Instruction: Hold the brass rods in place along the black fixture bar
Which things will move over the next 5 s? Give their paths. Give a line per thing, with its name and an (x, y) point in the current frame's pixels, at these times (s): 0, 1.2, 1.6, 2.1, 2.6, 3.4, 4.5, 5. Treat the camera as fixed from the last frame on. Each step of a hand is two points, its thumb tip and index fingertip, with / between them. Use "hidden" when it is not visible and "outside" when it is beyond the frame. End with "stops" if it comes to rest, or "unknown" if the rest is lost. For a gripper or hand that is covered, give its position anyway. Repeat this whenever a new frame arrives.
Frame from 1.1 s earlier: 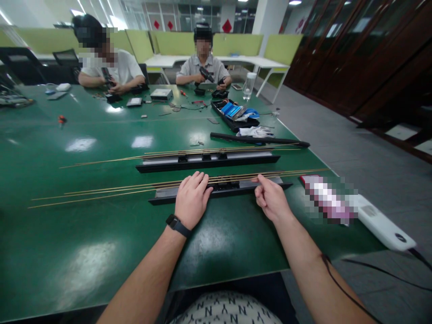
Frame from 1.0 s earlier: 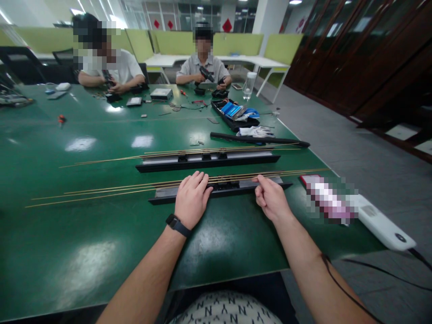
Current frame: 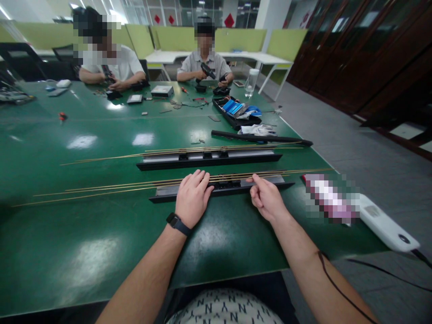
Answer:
thin brass rod: (146, 190) (158, 188) (155, 189) (159, 187) (158, 188) (159, 187) (164, 187) (166, 187)
right hand: (252, 174)/(248, 180) (267, 171)/(264, 178) (259, 172)/(256, 179) stops

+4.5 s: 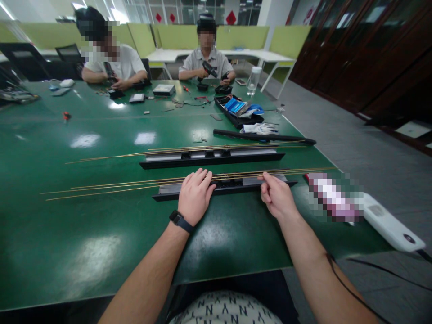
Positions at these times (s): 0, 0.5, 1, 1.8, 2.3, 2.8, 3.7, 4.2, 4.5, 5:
thin brass rod: (167, 185) (169, 185) (171, 184) (173, 184) (175, 184) (174, 184) (181, 184) stops

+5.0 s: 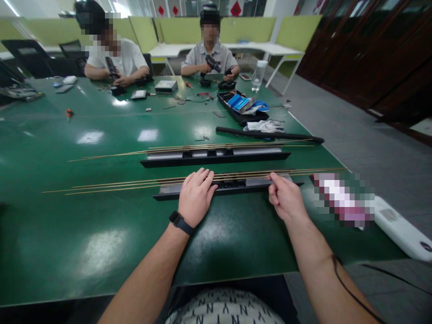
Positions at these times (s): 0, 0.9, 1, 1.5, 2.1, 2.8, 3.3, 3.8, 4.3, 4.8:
thin brass rod: (182, 184) (183, 184) (184, 184) (185, 183) (189, 182) (193, 182) (193, 182) (197, 181) (189, 183) (189, 182)

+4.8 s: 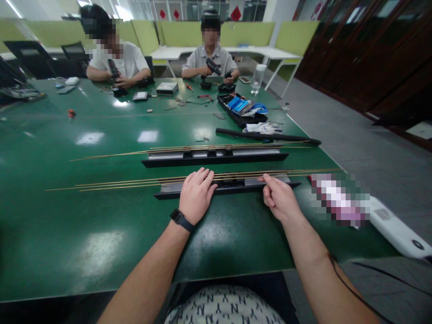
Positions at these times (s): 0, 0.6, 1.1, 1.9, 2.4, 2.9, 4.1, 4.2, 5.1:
right hand: (264, 173)/(260, 179) (268, 173)/(266, 178) (275, 172)/(272, 177) (263, 174)/(260, 179) stops

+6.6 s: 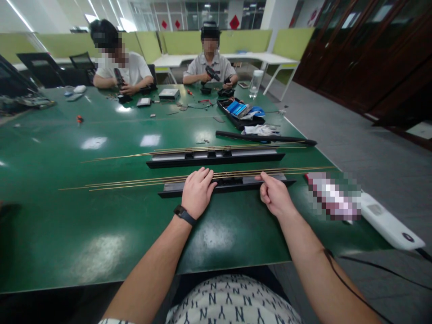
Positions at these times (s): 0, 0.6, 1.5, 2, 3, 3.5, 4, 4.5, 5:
thin brass rod: (192, 180) (191, 180) (202, 179) (191, 180) (202, 179) stops
right hand: (261, 171)/(257, 177) (261, 172)/(258, 177) (273, 170)/(271, 175) (260, 172)/(257, 177) (273, 170)/(271, 176) stops

